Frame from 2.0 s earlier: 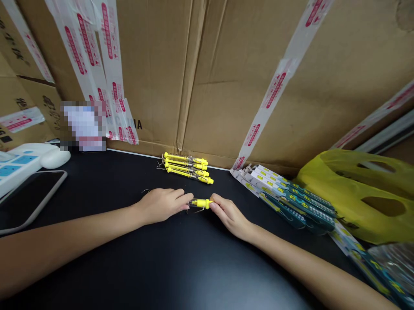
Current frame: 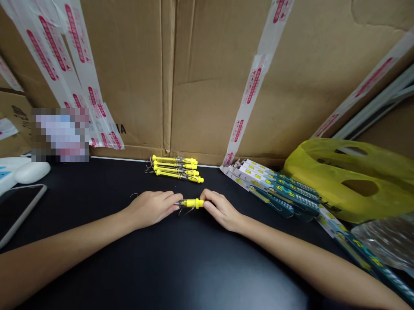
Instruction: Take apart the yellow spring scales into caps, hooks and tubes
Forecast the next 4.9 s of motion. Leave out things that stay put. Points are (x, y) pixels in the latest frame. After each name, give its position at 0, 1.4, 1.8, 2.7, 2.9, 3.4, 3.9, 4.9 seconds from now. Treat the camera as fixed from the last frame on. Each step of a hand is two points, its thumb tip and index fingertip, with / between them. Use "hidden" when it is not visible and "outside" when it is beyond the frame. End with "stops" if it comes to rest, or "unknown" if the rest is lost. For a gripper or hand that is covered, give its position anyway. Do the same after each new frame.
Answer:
right hand: (200, 203)/(203, 209) (201, 199)/(205, 210) (200, 205)/(199, 201) (198, 207)/(200, 200) (201, 197)/(203, 206) (198, 206)/(201, 204) (198, 203)/(201, 207) (199, 199)/(202, 209)

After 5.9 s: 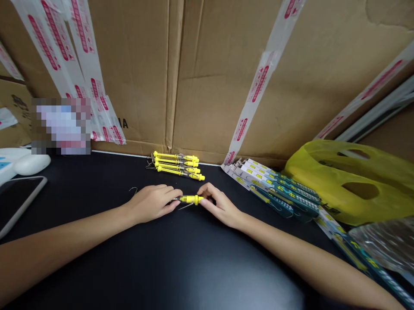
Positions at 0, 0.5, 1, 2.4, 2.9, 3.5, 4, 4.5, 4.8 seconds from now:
small yellow adjusting nut: (201, 200) (201, 200) (201, 199) (202, 199) (202, 202) (210, 209) (209, 202) (205, 197) (205, 197)
right hand: (199, 200)/(199, 199) (199, 201)/(199, 196) (199, 200)/(199, 197) (199, 202)/(202, 202) (202, 206)/(200, 202) (194, 209)/(198, 201) (204, 199)/(203, 200) stops

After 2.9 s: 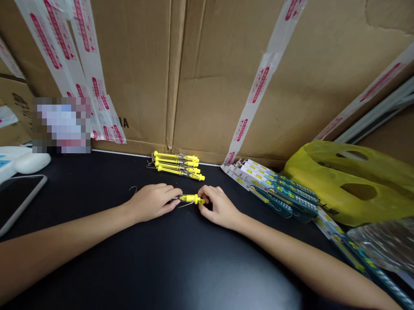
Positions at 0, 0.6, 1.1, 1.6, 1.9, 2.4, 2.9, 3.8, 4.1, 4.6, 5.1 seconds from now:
yellow spring scale with clear tube: (170, 197) (170, 196) (169, 197) (168, 195) (169, 196) (167, 200) (165, 202) (167, 210) stops
small yellow adjusting nut: (202, 201) (209, 208) (209, 202) (205, 197) stops
yellow tube end cap: (192, 199) (193, 196) (193, 196) (191, 194) (192, 194) (195, 196) (194, 199) (194, 218) (194, 217) (191, 211) (192, 211)
metal wire hanger loop: (186, 204) (187, 203) (188, 202) (189, 199) (189, 199) (191, 202) (193, 206) (193, 229) (196, 229) (194, 224) (196, 224)
left hand: (178, 201)/(181, 197) (178, 201)/(180, 194) (179, 201)/(181, 194) (178, 199)/(182, 192) (178, 199)/(183, 192) (185, 203)/(190, 190) (183, 204)/(188, 192) (188, 219)/(183, 213) (189, 218)/(183, 213) (186, 213)/(184, 207) (188, 214)/(188, 204)
right hand: (202, 206)/(200, 202) (194, 209)/(198, 200) (204, 199)/(202, 200) (203, 197)/(202, 196) (203, 198)/(201, 200) (192, 204)/(195, 211) (194, 212)/(193, 211) (197, 218)/(193, 216) (199, 214)/(191, 215) (193, 209)/(193, 209) (197, 210)/(188, 208)

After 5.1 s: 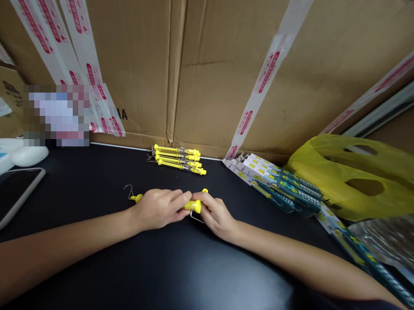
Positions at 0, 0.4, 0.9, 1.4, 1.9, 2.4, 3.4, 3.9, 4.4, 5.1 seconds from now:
yellow tube end cap: (193, 206) (194, 206) (198, 201) (199, 204) (200, 197) (198, 198) (196, 200) (196, 201) (194, 202) (198, 198)
metal wire hanger loop: (197, 218) (196, 218) (197, 214) (197, 217) (198, 210) (198, 214) (196, 214) (194, 216) (194, 215) (199, 212)
left hand: (189, 208)/(189, 198) (187, 207)/(186, 202) (187, 202)/(187, 198) (187, 206)/(186, 202) (189, 201)/(186, 199) (186, 204)/(183, 200) (190, 203)/(187, 194) (184, 203)/(186, 195) (183, 203)/(188, 195) (188, 200)/(183, 200)
right hand: (198, 205)/(189, 202) (196, 205)/(188, 205) (194, 201)/(189, 202) (196, 205)/(190, 205) (195, 196)/(191, 198) (195, 200)/(191, 203) (193, 202)/(191, 206) (192, 204)/(192, 209) (191, 207)/(193, 211) (193, 197)/(192, 203)

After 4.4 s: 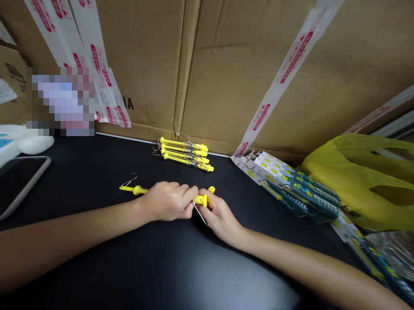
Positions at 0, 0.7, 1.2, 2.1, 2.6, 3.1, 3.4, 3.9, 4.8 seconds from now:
yellow spring scale with clear tube: (168, 195) (170, 196) (164, 191) (161, 191) (162, 190) (164, 190) (159, 189) stops
yellow tube end cap: (201, 200) (205, 194) (197, 189) (193, 194) (195, 195) (200, 193) (203, 192) (203, 200) (203, 201)
metal wire hanger loop: (200, 214) (207, 209) (202, 208) (208, 190) hidden hidden hidden (201, 187) (201, 187)
left hand: (189, 199)/(194, 192) (194, 197)/(189, 197) (191, 195)/(184, 191) (189, 195)/(183, 193) (190, 197)/(184, 193) (189, 196)/(184, 192) (188, 196)/(184, 191) (186, 194)/(187, 186) (188, 194)/(191, 184)
right hand: (197, 204)/(199, 209) (201, 194)/(198, 200) (197, 197)/(198, 200) (210, 183)/(203, 179) (199, 207)/(198, 189) (204, 197)/(202, 192) (208, 194)/(205, 189) (204, 203)/(197, 196) (200, 204)/(199, 200)

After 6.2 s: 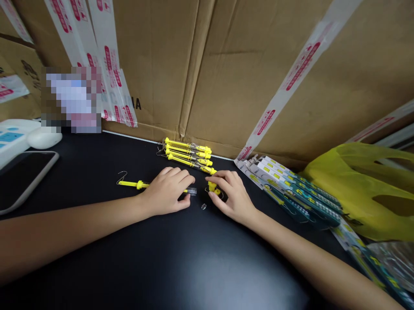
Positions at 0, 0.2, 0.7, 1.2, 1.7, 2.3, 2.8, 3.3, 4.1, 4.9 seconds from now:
yellow spring scale with clear tube: (162, 188) (162, 188) (163, 187) (163, 188) (162, 188) (163, 188) (170, 191) (177, 189) (182, 187) (181, 192)
small metal ring piece: (204, 207) (203, 207) (205, 191) hidden hidden hidden hidden hidden hidden hidden
left hand: (188, 193)/(192, 185) (189, 194)/(192, 185) (189, 194)/(191, 187) (189, 195)/(191, 188) (189, 195)/(191, 189) (185, 195)/(185, 190) (191, 200)/(190, 186) (167, 190)/(168, 186) (166, 190)/(172, 183) (152, 195)/(170, 189)
right hand: (210, 194)/(206, 183) (206, 211)/(205, 205) (208, 193)/(205, 189) (211, 189)/(208, 187) (213, 189)/(207, 187) (205, 190)/(194, 183) (201, 198)/(198, 191) (205, 197)/(203, 190) (214, 192)/(211, 186) (215, 197)/(211, 192)

